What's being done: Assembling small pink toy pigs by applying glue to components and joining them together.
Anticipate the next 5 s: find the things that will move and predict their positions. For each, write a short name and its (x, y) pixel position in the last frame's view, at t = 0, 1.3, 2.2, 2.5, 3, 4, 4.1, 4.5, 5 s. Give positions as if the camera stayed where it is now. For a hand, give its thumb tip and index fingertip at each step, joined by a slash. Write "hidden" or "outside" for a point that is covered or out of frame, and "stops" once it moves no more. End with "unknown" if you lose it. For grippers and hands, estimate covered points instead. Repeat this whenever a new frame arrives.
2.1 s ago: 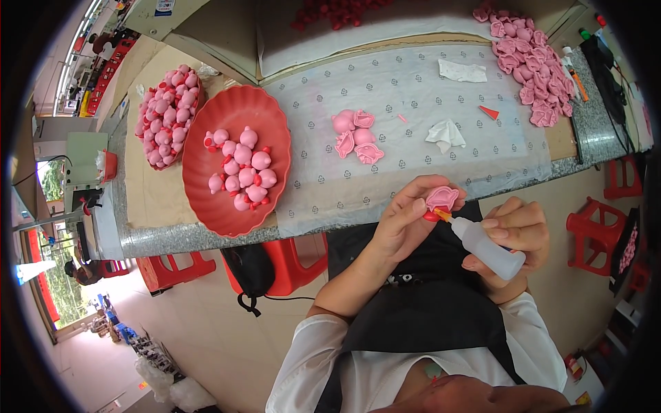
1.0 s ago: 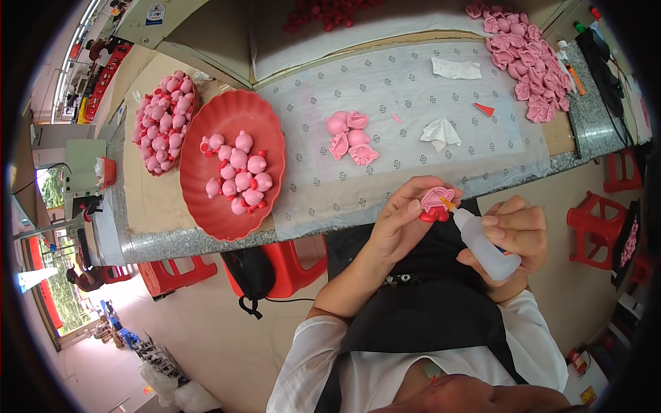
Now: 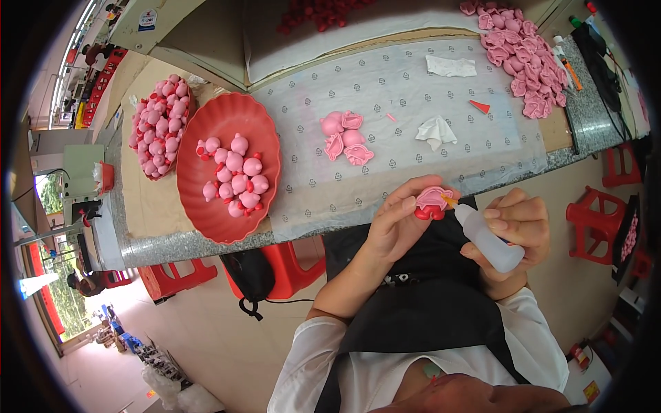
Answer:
pink toy body half with red feet: (432, 202) (431, 195) (431, 194) (429, 193) (428, 193) (428, 192) (428, 192) (431, 192) (425, 190)
translucent glue bottle with orange nozzle: (489, 240) (504, 232) (492, 236) (489, 239) (491, 236) (489, 240) (492, 236) (490, 236) (496, 241)
left hand: (410, 202)/(436, 175) (409, 199)/(430, 169) (412, 201)/(428, 168) (411, 200)/(427, 166) (407, 197)/(425, 166) (409, 199)/(426, 169) (408, 198)/(427, 169) (412, 200)/(428, 171) (407, 197)/(422, 166)
right hand: (451, 249)/(496, 226) (467, 239)/(514, 217) (455, 243)/(497, 221) (451, 249)/(494, 225) (454, 247)/(498, 222) (455, 251)/(495, 227) (457, 248)/(500, 224) (453, 244)/(495, 224) (459, 251)/(504, 228)

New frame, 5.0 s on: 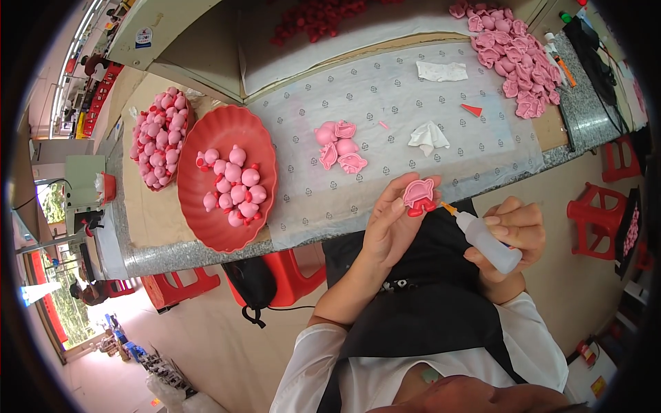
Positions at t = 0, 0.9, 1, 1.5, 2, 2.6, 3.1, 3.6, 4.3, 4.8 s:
pink toy body half with red feet: (418, 196) (420, 196) (421, 196) (420, 196) (425, 199) (425, 199) (429, 200) (388, 181) (395, 182) (428, 196)
translucent glue bottle with orange nozzle: (489, 244) (493, 236) (492, 241) (483, 244) (477, 243) (476, 239) (477, 240) (540, 103) (517, 148) (492, 207)
rounded pink toy half shell: hidden hidden hidden hidden hidden hidden hidden hidden (496, 138) (450, 199)
left hand: (400, 204)/(415, 172) (398, 203)/(416, 172) (399, 203)/(417, 172) (399, 202)/(416, 171) (403, 204)/(422, 174) (406, 205)/(425, 175) (407, 206)/(424, 175) (367, 187)/(380, 159) (370, 186)/(388, 158) (409, 196)/(428, 172)
right hand: (452, 255)/(496, 231) (463, 254)/(503, 223) (461, 258)/(502, 227) (452, 261)/(492, 231) (446, 261)/(484, 229) (444, 258)/(484, 226) (445, 258)/(484, 226) (526, 103)/(535, 88) (501, 152)/(502, 136) (460, 206)/(462, 177)

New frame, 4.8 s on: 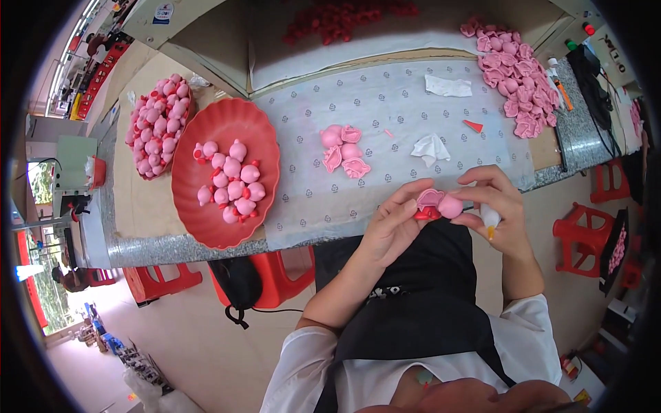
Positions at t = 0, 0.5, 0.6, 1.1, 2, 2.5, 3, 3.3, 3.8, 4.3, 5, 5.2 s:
pink toy body half with red feet: (429, 203) (435, 209) (436, 209) (437, 204) (423, 211) (420, 216) (417, 221) (410, 216) (414, 211) (385, 198) (395, 200) (394, 195)
translucent glue bottle with orange nozzle: (490, 216) (477, 214) (478, 208) (473, 191) (447, 201) (458, 226) (458, 230) (460, 220) (462, 212) (452, 153) (482, 184) (487, 193)
rounded pink toy half shell: (450, 206) (440, 206) (443, 207) (441, 197) (419, 206) (425, 215) (423, 221) (413, 216) (417, 210) (381, 193) (397, 198) (398, 192)
crumpled white tissue: (430, 149) (430, 149) (430, 149) (430, 149) (430, 149) (430, 149) (430, 149) (430, 149) (430, 149) (432, 152) (458, 188) (454, 189)
left hand: (411, 202)/(430, 180) (425, 208)/(437, 177) (429, 210)/(438, 177) (422, 210)/(428, 175) (424, 222)/(432, 195) (421, 226)/(420, 208) (414, 230)/(413, 217) (396, 222)/(397, 211) (406, 224)/(405, 204) (370, 199)/(391, 184) (402, 210)/(403, 183) (411, 203)/(394, 177)
right hand: (459, 214)/(463, 186) (444, 221)/(446, 191) (446, 221)/(447, 186) (445, 218)/(438, 189) (436, 202)/(425, 202) (421, 228)/(431, 201) (417, 240)/(428, 211) (420, 230)/(427, 213) (430, 219)/(436, 212) (451, 154)/(443, 145) (444, 191)/(450, 183) (445, 187)/(456, 178)

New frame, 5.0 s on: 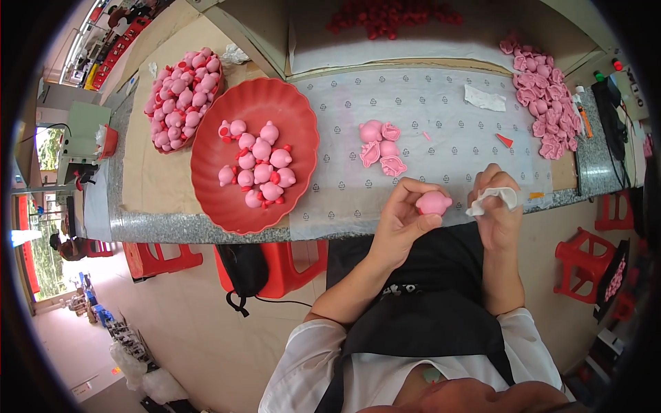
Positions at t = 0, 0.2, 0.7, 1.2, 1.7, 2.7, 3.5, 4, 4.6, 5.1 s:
pink toy body half with red feet: (431, 204) (429, 199) (429, 198) (429, 191) (420, 198) (454, 198) (452, 208) (435, 204) (298, 162) (272, 150)
translucent glue bottle with orange nozzle: (513, 199) (515, 207) (455, 236) (472, 221) (440, 211) (483, 203) (478, 213) (468, 209) (525, 153) (524, 157)
rounded pink toy half shell: (434, 202) (433, 196) (433, 191) (433, 187) (441, 190) (457, 198) (457, 206) (440, 202) (295, 158) (271, 147)
crumpled white tissue: (491, 200) (485, 201) (435, 214) (447, 207) (428, 203) (488, 135) stops
left hand: (437, 215)/(440, 189) (444, 209)/(432, 181) (433, 202)/(430, 187) (430, 197)/(431, 172) (423, 205)/(427, 185) (451, 214)/(443, 186) (462, 220)/(457, 198) (455, 216)/(448, 185) (295, 160)/(294, 143) (280, 150)/(272, 131)
right hand: (478, 201)/(483, 194) (479, 198)/(489, 190) (435, 219)/(439, 208) (450, 209)/(454, 197) (433, 212)/(444, 197) (471, 208)/(473, 196) (453, 220)/(464, 198) (451, 214)/(457, 189) (532, 162)/(546, 144) unknown

